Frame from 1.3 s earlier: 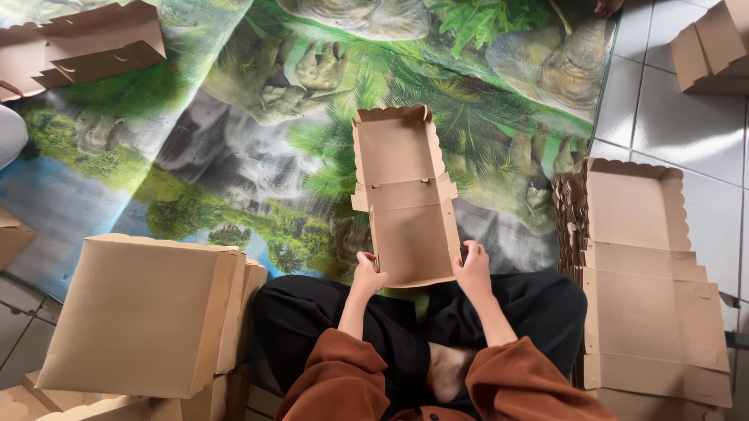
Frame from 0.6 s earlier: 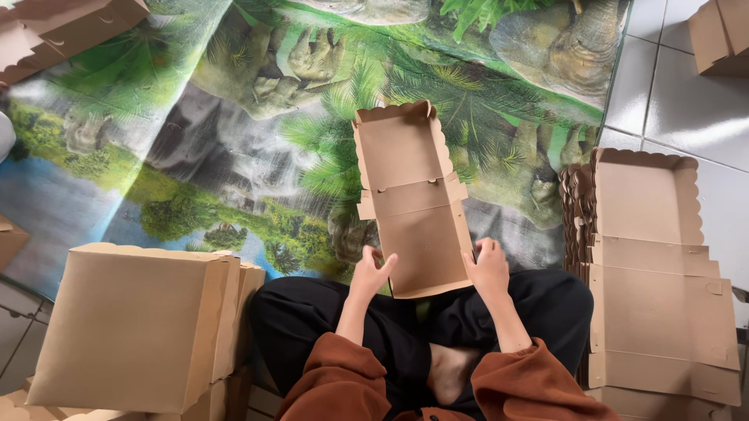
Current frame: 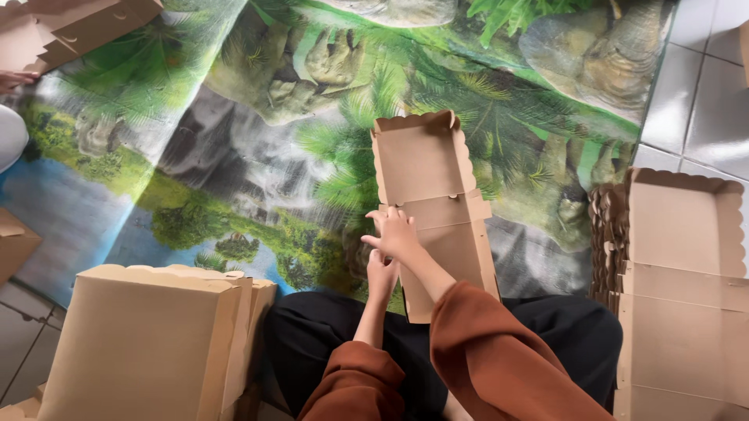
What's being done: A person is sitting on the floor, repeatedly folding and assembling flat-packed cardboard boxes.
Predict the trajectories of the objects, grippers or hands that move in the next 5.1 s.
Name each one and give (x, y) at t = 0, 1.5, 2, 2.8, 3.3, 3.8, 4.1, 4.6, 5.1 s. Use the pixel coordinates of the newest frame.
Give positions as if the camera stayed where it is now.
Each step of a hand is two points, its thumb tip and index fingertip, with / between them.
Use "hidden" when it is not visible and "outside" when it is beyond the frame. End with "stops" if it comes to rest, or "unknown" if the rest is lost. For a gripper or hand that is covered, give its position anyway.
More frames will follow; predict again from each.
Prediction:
left hand: (398, 253)/(392, 251) (396, 245)/(395, 248) (397, 247)/(395, 249) (398, 250)/(396, 254) (405, 252)/(401, 263) (403, 254)/(398, 267) (399, 250)/(397, 250) (403, 256)/(395, 243) (397, 240)/(397, 238)
right hand: (365, 237)/(369, 218) (395, 248)/(399, 244) (399, 249)/(401, 247) (402, 247)/(401, 247) (407, 246)/(407, 245) (404, 247)/(402, 245) (405, 246)/(403, 247) (445, 253)/(439, 253) (511, 250)/(509, 247)

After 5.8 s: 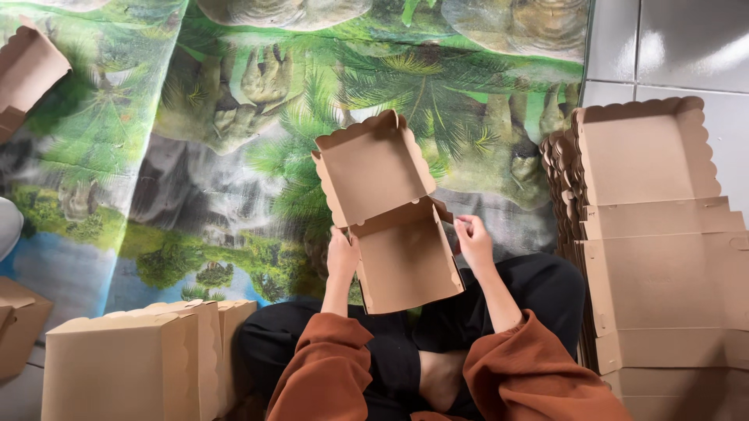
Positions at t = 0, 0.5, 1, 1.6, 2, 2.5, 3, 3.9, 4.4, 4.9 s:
left hand: (353, 238)/(340, 230) (471, 247)/(440, 222) (445, 274)/(452, 236) (422, 230)/(409, 223) (418, 223)/(414, 217) (421, 229)/(419, 229) (425, 232)/(428, 230) (418, 225)/(418, 219) (422, 217)/(420, 221) (418, 217)/(418, 219)
right hand: (458, 222)/(459, 220) (452, 218)/(451, 214) (451, 211)/(452, 210) (432, 228)/(436, 228) (431, 221)/(444, 213) (431, 221)/(443, 216) (430, 221)/(443, 216) (427, 216)/(435, 217) (417, 222)/(432, 223) (426, 218)/(430, 223)

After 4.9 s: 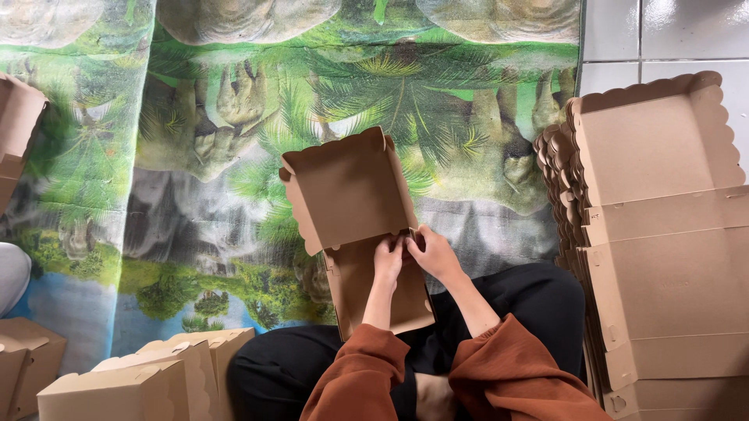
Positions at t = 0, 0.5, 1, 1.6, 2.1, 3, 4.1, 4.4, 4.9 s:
brown cardboard box with scalloped lid: (360, 235) (365, 235) (365, 236) (365, 244) (364, 239) (384, 285) (359, 316) (363, 322) (364, 328)
left hand: (403, 236)/(403, 236) (404, 245)/(398, 243) (343, 293)/(333, 285) (344, 297)/(340, 282) (362, 300)/(354, 280) (342, 304)/(335, 286) (335, 366)/(333, 368) (348, 363)/(350, 367) (359, 380)/(358, 381)
right hand: (408, 239)/(414, 242) (415, 242)/(418, 241) (414, 237)/(415, 237) (393, 232)/(426, 196) (399, 224)/(412, 187) (422, 261)/(408, 256) (398, 341)/(373, 322) (406, 350)/(427, 318) (397, 347)/(400, 351)

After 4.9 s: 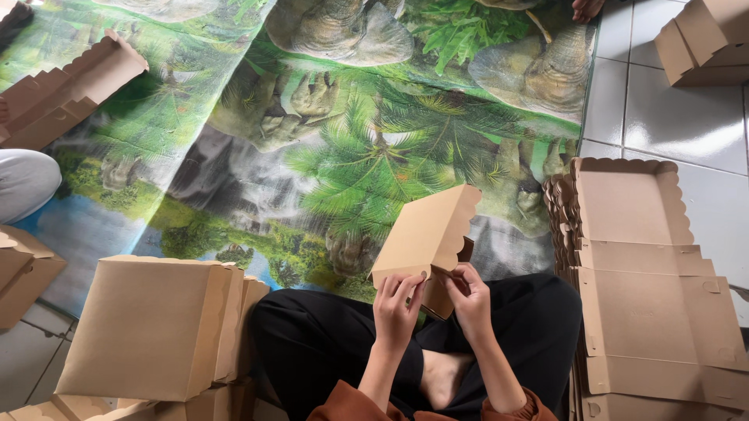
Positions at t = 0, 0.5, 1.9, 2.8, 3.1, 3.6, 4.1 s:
left hand: (422, 280)/(422, 280) (424, 273)/(426, 272) (425, 275)/(423, 277) (421, 277)/(423, 265) (418, 268)/(421, 264) (418, 269)/(420, 265) (379, 270)/(382, 266)
right hand: (443, 277)/(446, 280) (438, 274)/(438, 277) (434, 274)/(433, 274) (433, 270)/(436, 273) (429, 274)/(431, 278) (458, 262)/(459, 256) (468, 253)/(488, 220)

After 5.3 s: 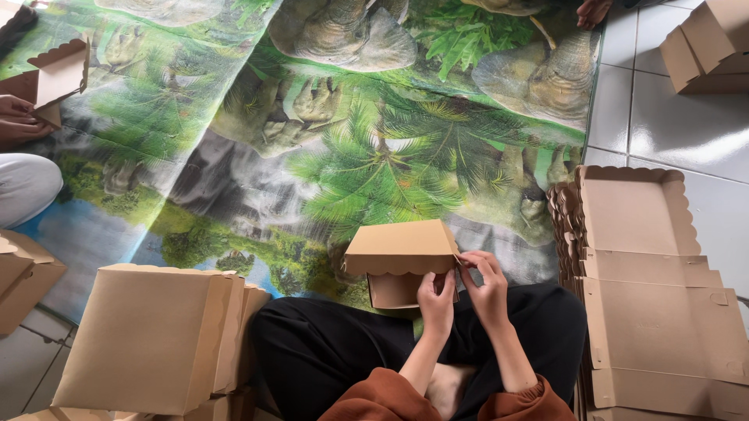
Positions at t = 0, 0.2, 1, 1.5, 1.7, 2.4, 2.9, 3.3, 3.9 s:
left hand: (456, 272)/(454, 277) (458, 270)/(454, 275) (453, 270)/(448, 276) (452, 275)/(445, 284) (452, 272)/(445, 282) (450, 273)/(444, 286) (442, 279)/(439, 290) (445, 276)/(443, 285) (440, 280)/(438, 290)
right hand: (462, 264)/(459, 254) (463, 264)/(461, 261) (457, 264)/(457, 263) (457, 267)/(455, 263) (457, 265)/(456, 262) (454, 264)/(455, 261) (448, 274)/(448, 271) stops

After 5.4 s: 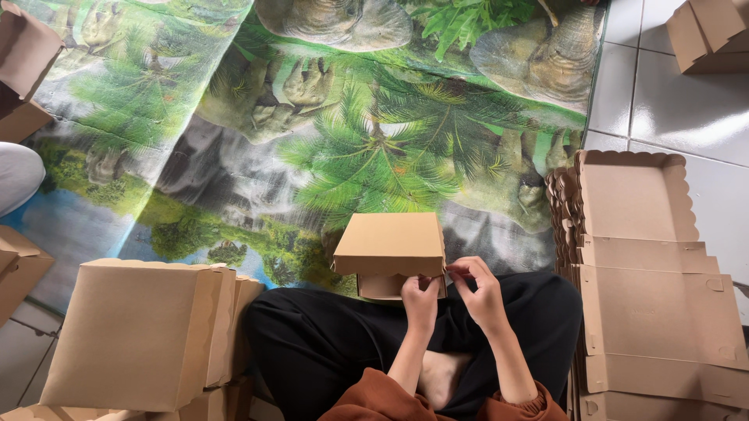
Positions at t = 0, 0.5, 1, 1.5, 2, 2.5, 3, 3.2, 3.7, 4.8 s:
brown cardboard box with scalloped lid: (391, 251) (389, 250) (398, 251) (399, 250) (403, 246) stops
left hand: (438, 274)/(437, 284) (444, 274)/(441, 287) (420, 270)/(419, 268) (333, 260)/(356, 255) (354, 266)/(359, 264) (359, 268)/(365, 271) (362, 270)/(367, 275) (360, 265)/(362, 267) (358, 261)/(358, 262) (368, 264)/(362, 266)
right hand: (451, 273)/(448, 268) (447, 274)/(442, 269) (458, 264)/(459, 262) (460, 264)/(458, 267) (458, 260)/(463, 268) (459, 261)/(467, 266) (465, 266)/(468, 270) (460, 268)/(462, 257) (440, 269)/(463, 241) (442, 270)/(452, 246)

